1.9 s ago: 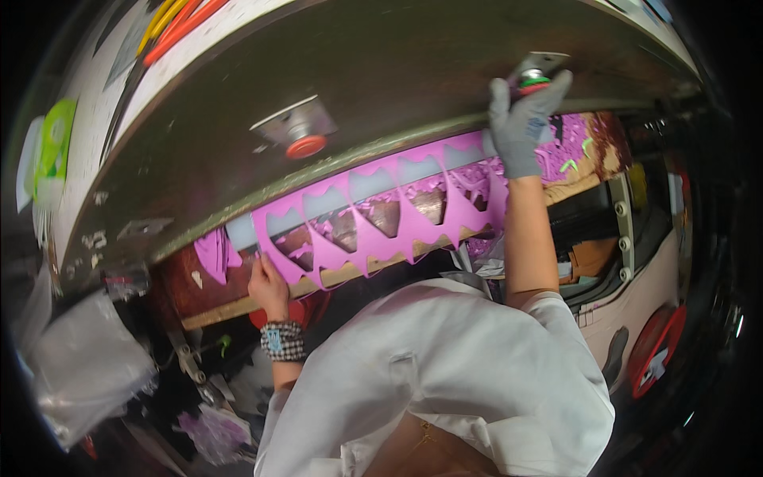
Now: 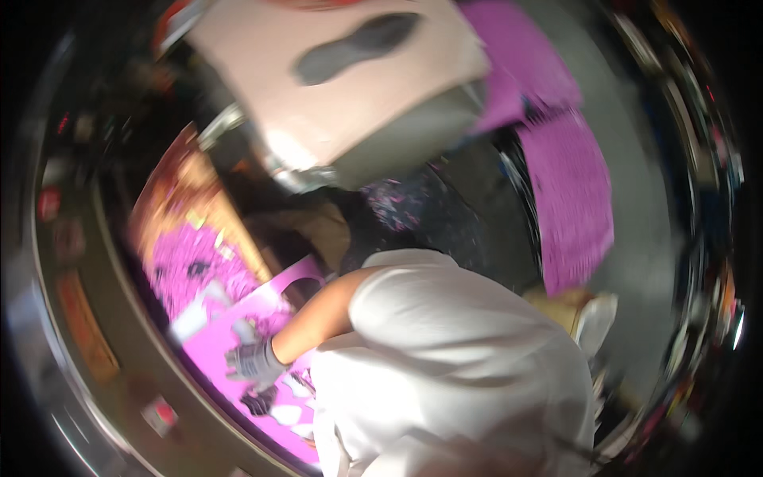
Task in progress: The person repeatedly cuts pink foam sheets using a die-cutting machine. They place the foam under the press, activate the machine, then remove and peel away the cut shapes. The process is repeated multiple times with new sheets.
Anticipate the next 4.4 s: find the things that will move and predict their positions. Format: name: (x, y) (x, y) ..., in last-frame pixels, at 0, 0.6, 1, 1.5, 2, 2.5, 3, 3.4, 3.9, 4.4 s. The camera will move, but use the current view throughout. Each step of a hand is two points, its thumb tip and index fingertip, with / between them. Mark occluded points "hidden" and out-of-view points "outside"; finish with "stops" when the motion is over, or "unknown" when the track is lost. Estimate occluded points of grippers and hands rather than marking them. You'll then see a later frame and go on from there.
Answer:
pink foam sheet: (265, 352) (265, 352) (265, 352) (265, 352) (265, 352) (265, 352) (341, 389) (343, 372) (318, 395) (288, 419)
metal cutting die: (259, 398) (255, 342) (217, 232) (248, 169) (225, 265) (250, 305) (259, 309) (267, 312) (275, 316) (275, 316)
pale plastic cutting board: (227, 340) (227, 340) (227, 340) (227, 340) (227, 340) (227, 340) (334, 402) (330, 379) (300, 400) (279, 419)
sliding wooden press table: (238, 316) (238, 316) (238, 316) (238, 316) (238, 316) (349, 374) (388, 332) (369, 310) (371, 314) (344, 340)
slotted pink foam cutout: hidden hidden (216, 393) (251, 430) (268, 446) (367, 467) (377, 450) (374, 454) (377, 461) (275, 462)
left hand: (286, 423)/(275, 427) (305, 422)/(294, 433) (247, 381)/(242, 388) (262, 409)/(266, 405) (287, 433)/(285, 427) (386, 466)/(386, 464) (393, 451)/(396, 449) (388, 454)/(393, 451) (388, 464)/(391, 462) (295, 453)/(287, 449)
right hand: (251, 390)/(237, 375) (245, 418)/(224, 396) (206, 347)/(198, 325) (212, 246)/(215, 262) (229, 375)/(200, 353) (240, 394)/(212, 374) (217, 414)/(176, 394) (240, 332)/(236, 310) (235, 349)/(233, 338) (280, 444)/(276, 437)

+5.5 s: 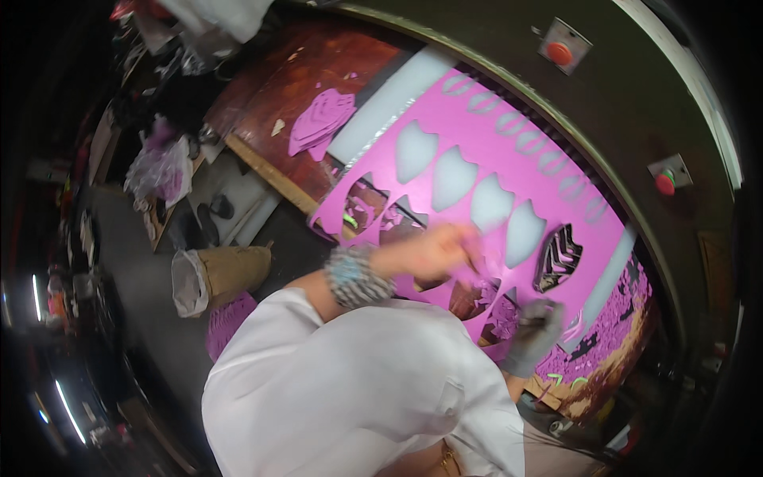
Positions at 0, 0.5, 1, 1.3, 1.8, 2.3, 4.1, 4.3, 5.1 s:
metal cutting die: (558, 256) (568, 245) (606, 378) (579, 382) (601, 355) (594, 292) (596, 304) (616, 282) (654, 273)
sliding wooden press table: (441, 215) (441, 215) (441, 215) (441, 215) (441, 215) (444, 245) (513, 203) stops
slotted pink foam cutout: (479, 262) (339, 101) (338, 121) (338, 121) (338, 121) hidden hidden hidden hidden
slotted pink foam cutout: hidden hidden (620, 391) (589, 390) (488, 173) (326, 135) (370, 125) (482, 158) (446, 29)
left hand: (458, 260)/(462, 261) (350, 116)/(339, 93) (486, 210)/(504, 188) (545, 386)/(551, 369) (485, 194)/(487, 195) (322, 151)/(324, 152) (415, 156)/(415, 134) (475, 154)/(476, 145) (640, 268)/(644, 258)
right hand: (559, 311)/(548, 311) (540, 257)/(583, 256) (601, 400)/(616, 372) (568, 391)/(578, 367) (583, 362)/(597, 354) (571, 292)/(605, 311) (578, 303)/(599, 302) (608, 281)/(615, 281) (656, 284)/(652, 263)

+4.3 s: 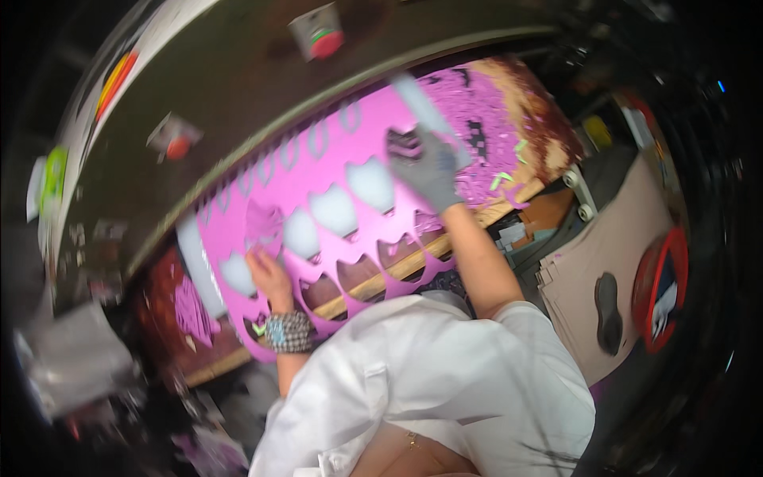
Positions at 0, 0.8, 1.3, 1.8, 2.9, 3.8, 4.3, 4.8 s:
pink foam sheet: (328, 221) (328, 221) (328, 221) (328, 221) (280, 154) (274, 169) stops
metal cutting die: (405, 144) (411, 122) (454, 135) (513, 142) (378, 46) (383, 55) (401, 73) (395, 67)
slotted pink foam cutout: (263, 227) (151, 258) (151, 258) hidden hidden hidden hidden hidden
slotted pink foam cutout: hidden (381, 122) (192, 212) (153, 255) (153, 276) stops
left hand: (256, 255)/(249, 249) (379, 165)/(372, 148) (178, 240)/(182, 224) (157, 281)/(147, 279) (211, 285)/(206, 285) (208, 286)/(201, 285) (219, 292)/(210, 291) (217, 295)/(211, 293)
right hand: (402, 151)/(406, 136) (419, 112)/(394, 104) (463, 129)/(427, 115) (535, 152)/(503, 120) (375, 78)/(405, 35) (381, 110)/(415, 83) (386, 87)/(422, 55) (387, 89)/(424, 64)

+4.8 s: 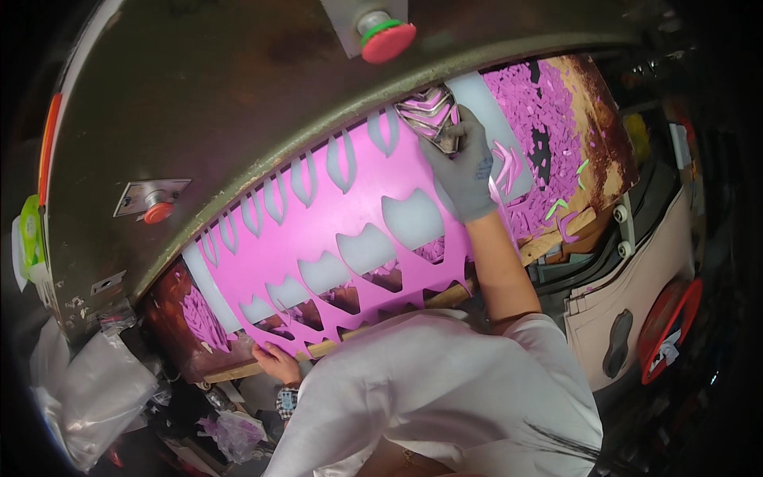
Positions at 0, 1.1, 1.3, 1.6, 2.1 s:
pink foam sheet: (334, 233) (357, 225) (363, 219) stops
metal cutting die: (432, 117) (456, 137) (460, 141) (460, 141) (541, 109)
pale plastic cutting board: (346, 203) (351, 205) (343, 212) (326, 211) (337, 192)
sliding wooden press table: (376, 238) (378, 230) (363, 253) (356, 260) (367, 241)
left hand: (265, 342)/(260, 340) (260, 337)/(257, 332) (260, 347)/(265, 344) (242, 331)/(238, 329) (252, 280)/(238, 268)
right hand: (427, 140)/(458, 111) (506, 191)/(506, 189) (529, 217)/(523, 221) (500, 174)/(521, 148) (552, 93)/(536, 87)

